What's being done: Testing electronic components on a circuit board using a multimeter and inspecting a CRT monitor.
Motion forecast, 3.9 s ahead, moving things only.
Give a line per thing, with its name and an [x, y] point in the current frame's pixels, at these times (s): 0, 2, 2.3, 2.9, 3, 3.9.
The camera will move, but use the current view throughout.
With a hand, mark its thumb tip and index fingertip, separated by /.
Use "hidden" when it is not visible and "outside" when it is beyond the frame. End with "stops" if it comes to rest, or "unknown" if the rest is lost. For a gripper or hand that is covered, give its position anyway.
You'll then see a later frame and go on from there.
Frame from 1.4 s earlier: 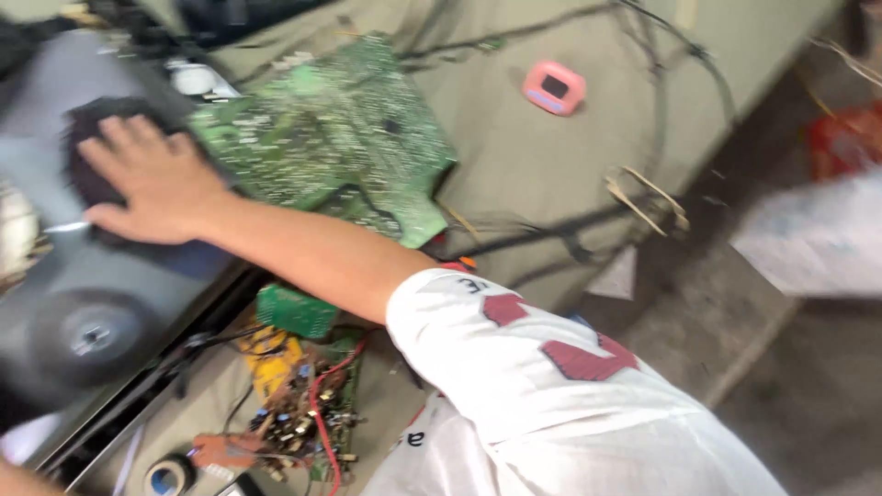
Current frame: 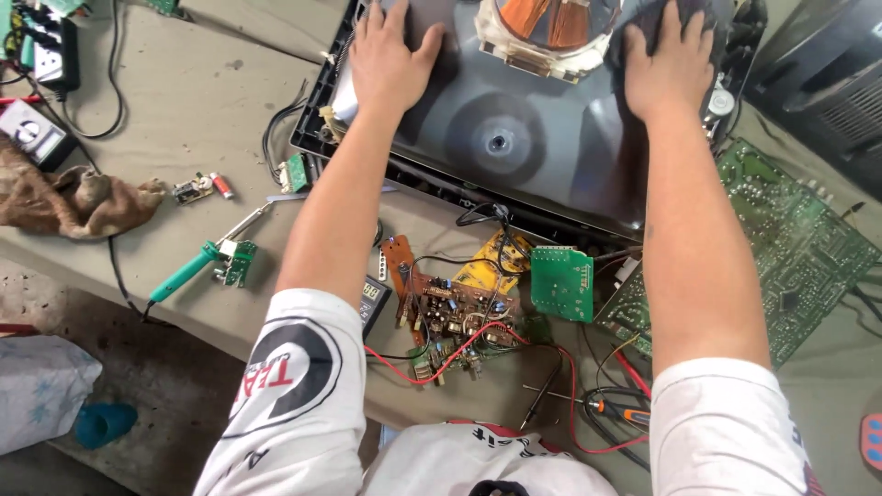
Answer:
dark wiping cloth: [659, 48] hidden [641, 117] [658, 56] [670, 60] [663, 57]
left hand: [436, 28]/outside [422, 33]/[397, 12] stops

